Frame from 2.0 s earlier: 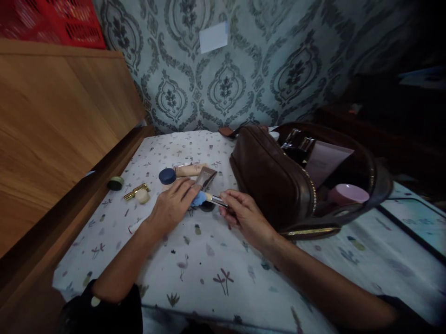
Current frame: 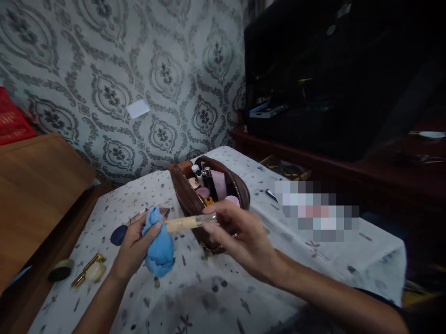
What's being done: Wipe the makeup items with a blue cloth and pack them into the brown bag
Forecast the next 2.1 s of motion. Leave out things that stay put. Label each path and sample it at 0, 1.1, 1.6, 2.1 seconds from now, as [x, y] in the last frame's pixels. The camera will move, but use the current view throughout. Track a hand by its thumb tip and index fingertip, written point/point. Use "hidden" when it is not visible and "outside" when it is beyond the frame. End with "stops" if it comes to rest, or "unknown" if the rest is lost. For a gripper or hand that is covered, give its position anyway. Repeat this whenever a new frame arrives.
blue cloth: [158, 244] [185, 229] stops
slim beige makeup tube with metallic cap: [188, 223] [190, 177] hidden hidden
left hand: [162, 218]/[165, 217] [179, 221]/[188, 204] stops
right hand: [204, 222]/[203, 218] [192, 173]/[189, 173] [181, 171]/[179, 171] [184, 172]/[179, 173]

